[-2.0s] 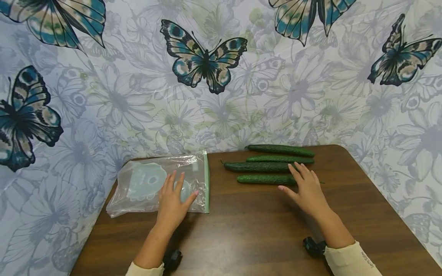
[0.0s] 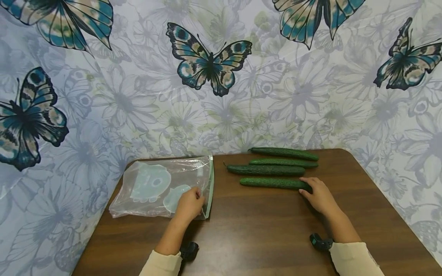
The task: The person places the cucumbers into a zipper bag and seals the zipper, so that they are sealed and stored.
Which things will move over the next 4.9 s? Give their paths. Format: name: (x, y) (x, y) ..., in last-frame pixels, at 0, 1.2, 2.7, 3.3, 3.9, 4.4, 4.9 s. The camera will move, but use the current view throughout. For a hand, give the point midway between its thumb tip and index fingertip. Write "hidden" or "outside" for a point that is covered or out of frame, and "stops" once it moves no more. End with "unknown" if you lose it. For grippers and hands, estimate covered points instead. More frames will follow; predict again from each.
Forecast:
clear zipper bag with green seal: (164, 187) (170, 189) (178, 195) (181, 197) (185, 200) stops
green cucumber: (275, 182) (272, 184) (249, 189) (237, 188) (224, 187) stops
left hand: (196, 198) (199, 195) (207, 201) (211, 204) (216, 208) stops
right hand: (294, 184) (287, 185) (263, 189) (252, 188) (239, 186) (238, 187) (242, 191)

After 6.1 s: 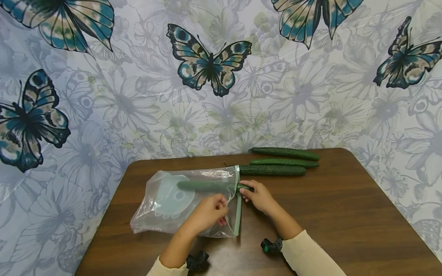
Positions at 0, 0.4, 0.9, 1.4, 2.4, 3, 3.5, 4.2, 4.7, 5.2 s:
green cucumber: (215, 186) (211, 183) (206, 183) (202, 182) stops
right hand: (234, 186) (229, 186) (229, 188) (228, 188) (240, 175) (256, 168) (274, 166) (287, 167) (285, 170) (285, 175)

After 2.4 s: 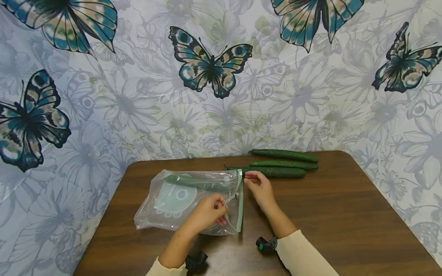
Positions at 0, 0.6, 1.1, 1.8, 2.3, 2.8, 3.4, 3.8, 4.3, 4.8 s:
thick dark green cucumber: (269, 172) (269, 172) (269, 172) (268, 172) (268, 174) (269, 176) (274, 180) (278, 181) (283, 182) (290, 191)
right hand: (240, 176) (256, 169) (274, 168) (287, 169) (285, 172) (285, 177) (288, 184) (293, 185) (302, 189) (311, 199)

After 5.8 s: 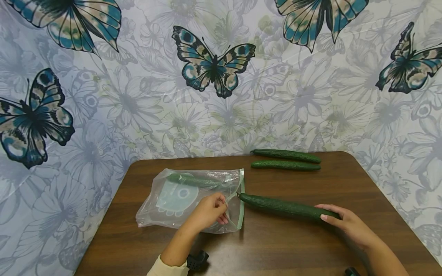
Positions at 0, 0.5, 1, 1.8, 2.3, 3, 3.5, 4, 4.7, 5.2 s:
thick dark green cucumber: (289, 208) (279, 208) (268, 203) (254, 198) (243, 196) (237, 195) (238, 195) (229, 192) (215, 189) (213, 190)
right hand: (313, 211) (300, 208) (289, 203) (273, 198) (263, 196) (255, 196) (260, 196) (250, 195) (241, 193) (241, 195)

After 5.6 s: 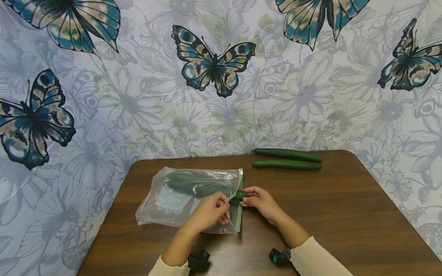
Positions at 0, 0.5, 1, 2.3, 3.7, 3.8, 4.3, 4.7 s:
thick dark green cucumber: (208, 189) (203, 189) (200, 189) stops
right hand: (238, 195) (230, 196) (229, 194) (256, 167) (300, 156) (300, 157) (299, 165) (297, 170)

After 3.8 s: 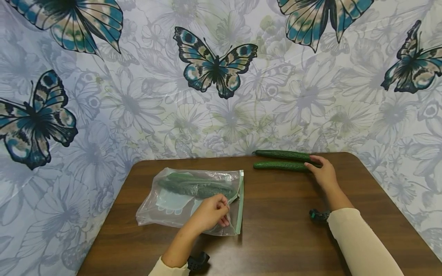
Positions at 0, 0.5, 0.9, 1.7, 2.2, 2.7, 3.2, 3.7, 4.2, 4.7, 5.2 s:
slender green cucumber: (287, 166) (288, 167) (288, 170) (289, 177) (291, 180) (293, 189) (287, 199) (276, 206) (264, 209) (254, 208) (242, 207)
right hand: (302, 159) (300, 167) (299, 172) (300, 182) (302, 188) (306, 198) (302, 205) (292, 210) (281, 211) (271, 209) (257, 207)

